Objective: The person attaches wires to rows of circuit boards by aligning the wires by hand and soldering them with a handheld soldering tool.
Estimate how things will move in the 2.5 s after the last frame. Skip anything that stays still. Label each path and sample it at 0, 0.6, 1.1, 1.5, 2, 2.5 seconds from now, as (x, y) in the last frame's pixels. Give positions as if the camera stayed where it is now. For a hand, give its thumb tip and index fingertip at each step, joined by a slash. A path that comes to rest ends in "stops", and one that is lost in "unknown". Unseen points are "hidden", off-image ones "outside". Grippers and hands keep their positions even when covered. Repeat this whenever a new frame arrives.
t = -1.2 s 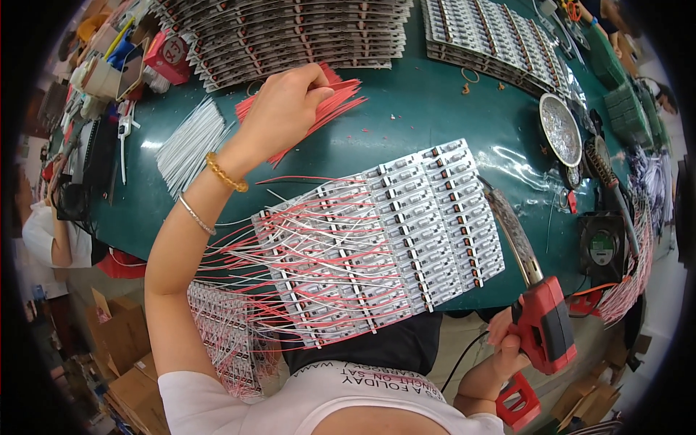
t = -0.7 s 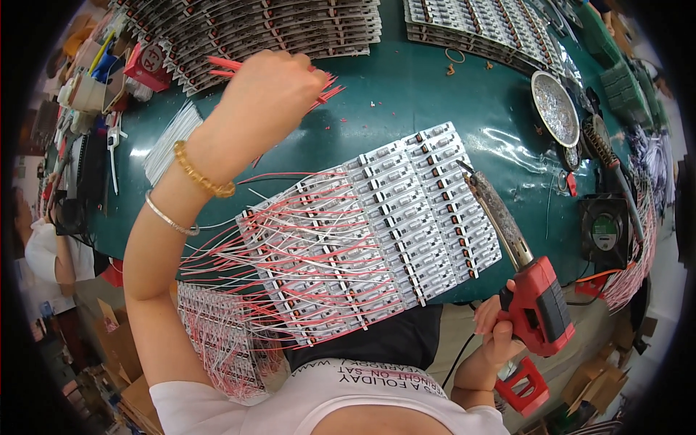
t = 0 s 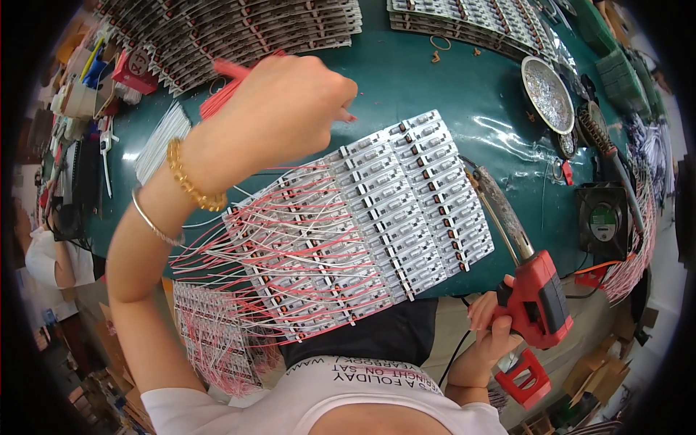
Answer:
red soldering gun: (534, 289) (611, 210) (515, 253) (505, 240) (504, 248) (494, 245)
small bunch of red wires: (285, 91) (330, 154) (334, 157) (333, 160) (335, 160) hidden
left hand: (324, 117)/(319, 114) (368, 147)/(360, 146) (377, 144)/(367, 142) stops
right hand: (505, 324)/(509, 268) (588, 221)/(586, 203) (486, 302)/(490, 247) (485, 284)/(476, 255) (476, 291)/(482, 249) (461, 283)/(472, 254)

